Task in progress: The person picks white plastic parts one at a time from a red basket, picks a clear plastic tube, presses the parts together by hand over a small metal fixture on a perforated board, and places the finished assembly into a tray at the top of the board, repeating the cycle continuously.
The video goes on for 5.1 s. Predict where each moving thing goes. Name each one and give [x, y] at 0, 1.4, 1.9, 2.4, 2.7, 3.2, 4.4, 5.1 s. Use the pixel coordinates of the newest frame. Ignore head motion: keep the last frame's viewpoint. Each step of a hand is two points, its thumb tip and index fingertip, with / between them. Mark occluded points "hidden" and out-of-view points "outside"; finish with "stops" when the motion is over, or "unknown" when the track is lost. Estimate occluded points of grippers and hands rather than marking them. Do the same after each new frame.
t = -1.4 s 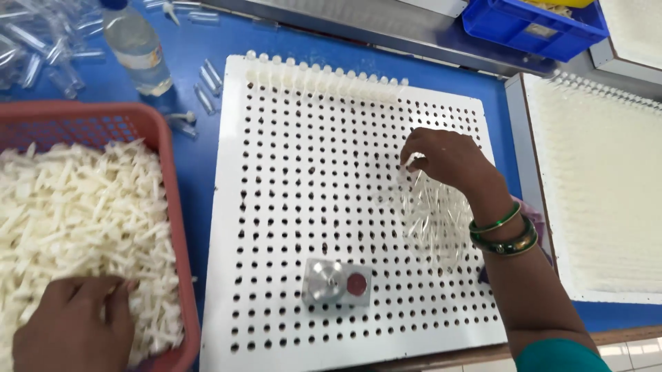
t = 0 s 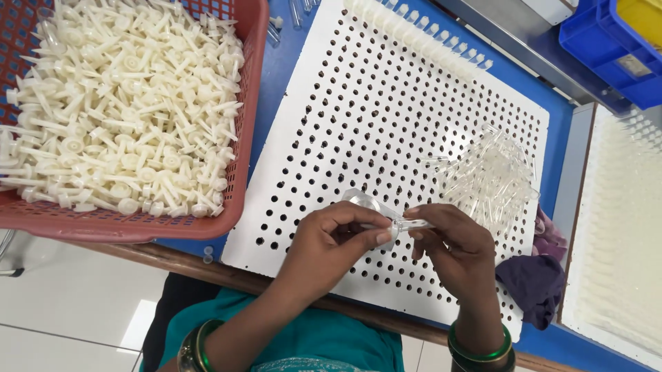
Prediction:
clear plastic tube: hidden hidden [419, 157] [416, 221] [406, 224] [397, 224] [389, 223] [395, 224]
white plastic nozzle: hidden hidden [114, 127] [239, 184] [257, 188] [318, 222] [198, 155] [357, 230]
left hand: [380, 234]/[387, 225] [212, 179]/[215, 163] [111, 117]/[99, 93] [220, 186]/[236, 158] [258, 202]/[267, 172] [321, 231]/[300, 176] [199, 165]/[192, 144] [358, 238]/[362, 223]
right hand: [419, 233]/[416, 217] [450, 132]/[456, 127] [426, 166]/[435, 153] [419, 233]/[419, 213] [409, 233]/[409, 215] [395, 234]/[402, 218] [386, 233]/[391, 218] [400, 232]/[401, 215]

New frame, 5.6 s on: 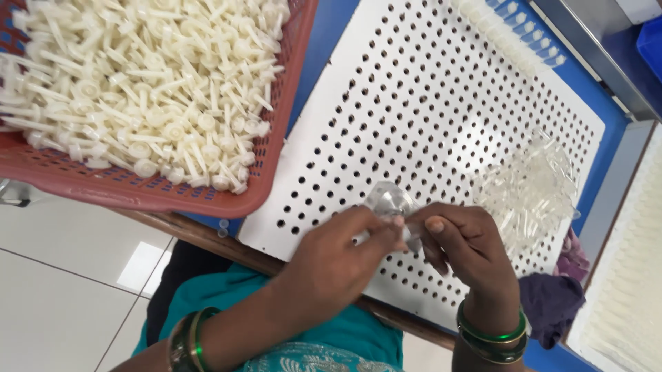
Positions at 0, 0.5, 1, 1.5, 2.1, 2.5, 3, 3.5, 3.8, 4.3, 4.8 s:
clear plastic tube: [413, 230] outside hidden hidden hidden hidden hidden hidden hidden hidden hidden
white plastic nozzle: [399, 231] outside hidden hidden hidden hidden hidden hidden hidden hidden hidden
clear plastic tube: hidden hidden hidden [498, 194] [442, 237] [441, 235] [441, 246] [447, 152] outside hidden hidden
white plastic nozzle: hidden hidden hidden [206, 112] [244, 134] [334, 194] [417, 249] [425, 157] outside hidden hidden
left hand: [389, 248]/[398, 226] [214, 117]/[196, 91] [227, 139]/[229, 127] [228, 120]/[205, 97] [258, 135]/[255, 125] [334, 199]/[349, 168] [409, 256]/[418, 207] [338, 183]/[329, 142] [242, 121]/[223, 84] [243, 130]/[233, 113] [223, 109]/[219, 96]
right hand: [437, 218]/[410, 224] outside [501, 135]/[511, 128] [492, 194]/[508, 190] [432, 247]/[448, 229] [432, 247]/[443, 230] [451, 253]/[450, 238] [448, 161]/[449, 154] outside [485, 32]/[501, 15] [494, 158]/[505, 148]

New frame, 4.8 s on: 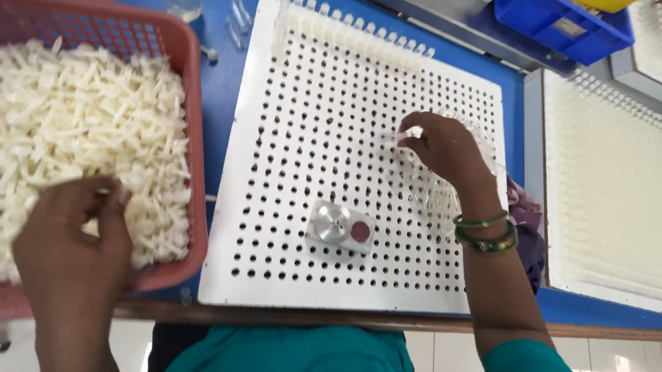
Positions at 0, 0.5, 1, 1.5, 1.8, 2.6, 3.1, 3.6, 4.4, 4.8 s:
clear plastic tube: [395, 136] [374, 238] [385, 238] [363, 231] [343, 64] hidden hidden hidden hidden hidden
white plastic nozzle: [112, 192] [128, 197] [337, 253] [343, 238] [320, 70] hidden hidden hidden hidden hidden
clear plastic tube: hidden hidden hidden hidden hidden hidden [370, 232] [373, 245] [369, 243] [353, 231]
white plastic nozzle: hidden hidden hidden hidden hidden hidden [108, 214] [260, 253] [338, 256] [334, 241]
left hand: [121, 201]/[114, 192] [119, 207]/[120, 190] [330, 259]/[334, 246] [335, 256]/[335, 241] [146, 200]/[122, 181] [149, 210]/[140, 199] [111, 205]/[109, 208] [278, 253]/[270, 219] [339, 265]/[324, 216] [324, 261]/[309, 215]
right hand: [398, 146]/[403, 134] [377, 250]/[381, 233] [397, 246]/[388, 230] [382, 221]/[361, 218] [344, 74]/[347, 60] [416, 134]/[414, 130] [381, 231]/[374, 218] [368, 255]/[367, 239] [384, 245]/[370, 234] [366, 219]/[352, 216]

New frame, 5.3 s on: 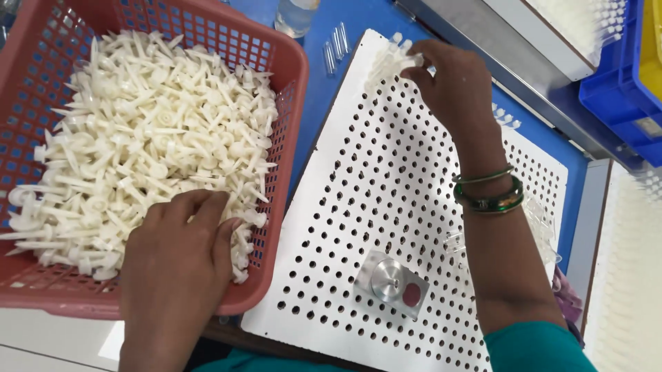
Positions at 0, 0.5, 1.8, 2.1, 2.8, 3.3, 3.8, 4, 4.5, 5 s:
clear plastic tube: hidden hidden [435, 304] [431, 298] [431, 310] [423, 309] [423, 305] [418, 240] [410, 83] hidden
white plastic nozzle: hidden hidden [193, 203] [192, 205] [414, 323] [403, 323] [407, 315] [394, 248] [398, 93] hidden
left hand: [228, 220]/[215, 194] [228, 217]/[221, 196] [189, 226]/[199, 210] [191, 228]/[199, 211] [403, 325]/[409, 283] [392, 327]/[390, 285] [393, 339]/[406, 317] [340, 302]/[341, 290] [220, 232]/[213, 211] [227, 230]/[225, 214]
right hand: [404, 70]/[412, 55] [464, 119]/[474, 109] [428, 312]/[434, 297] [426, 313]/[432, 292] [450, 308]/[436, 296] [437, 306]/[430, 297] [436, 297]/[418, 293] [444, 247]/[431, 233] [410, 98]/[423, 69] [491, 201]/[501, 199]

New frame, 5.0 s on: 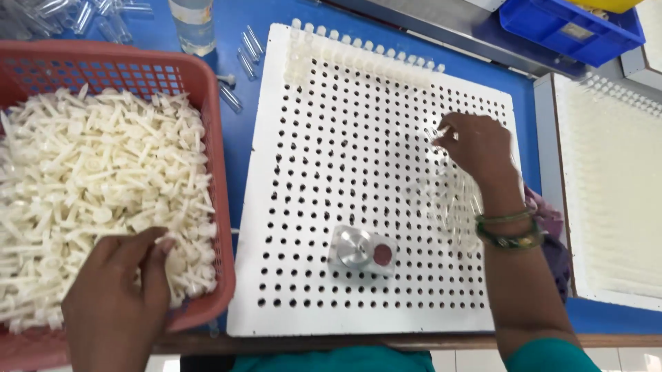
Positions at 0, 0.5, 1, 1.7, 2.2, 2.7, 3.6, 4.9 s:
clear plastic tube: [434, 136] [402, 244] [401, 258] [401, 262] [353, 72] hidden hidden hidden
white plastic nozzle: [163, 242] [131, 248] [223, 256] [388, 271] [338, 78] hidden hidden hidden
clear plastic tube: hidden hidden hidden hidden hidden hidden [437, 178] [407, 262]
left hand: [168, 247]/[164, 234] [130, 254]/[131, 237] [234, 265]/[235, 242] [372, 286]/[380, 253] [175, 242]/[131, 223] [186, 243]/[158, 214] [127, 234]/[125, 215] [367, 290]/[321, 225]
right hand: [434, 138]/[442, 132] [410, 245]/[400, 230] [401, 269]/[401, 253] [412, 253]/[398, 251] [344, 83]/[346, 66] [331, 48]/[335, 21] [436, 191]/[442, 176] [415, 274]/[410, 253]

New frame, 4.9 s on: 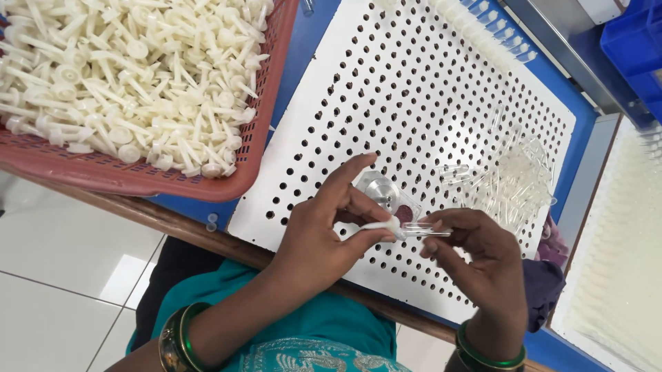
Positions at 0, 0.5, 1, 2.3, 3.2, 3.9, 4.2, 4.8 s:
clear plastic tube: [427, 229] [420, 221] [420, 219] [443, 169] [421, 216] [436, 225] [422, 228] [414, 125]
white plastic nozzle: [383, 225] [388, 224] [312, 227] hidden hidden hidden hidden hidden
white plastic nozzle: hidden hidden hidden hidden [124, 66] [391, 219] [404, 227] [394, 133]
left hand: [387, 235]/[368, 154] [382, 230]/[375, 162] [305, 234]/[294, 172] outside [101, 71]/[104, 70] [391, 231]/[395, 215] [389, 234]/[401, 223] [292, 160]/[283, 124]
right hand: [431, 243]/[435, 222] [428, 226]/[425, 215] [422, 232]/[429, 212] [457, 170]/[454, 157] [421, 226]/[425, 209] [440, 234]/[447, 213] [436, 232]/[433, 218] [429, 135]/[421, 121]

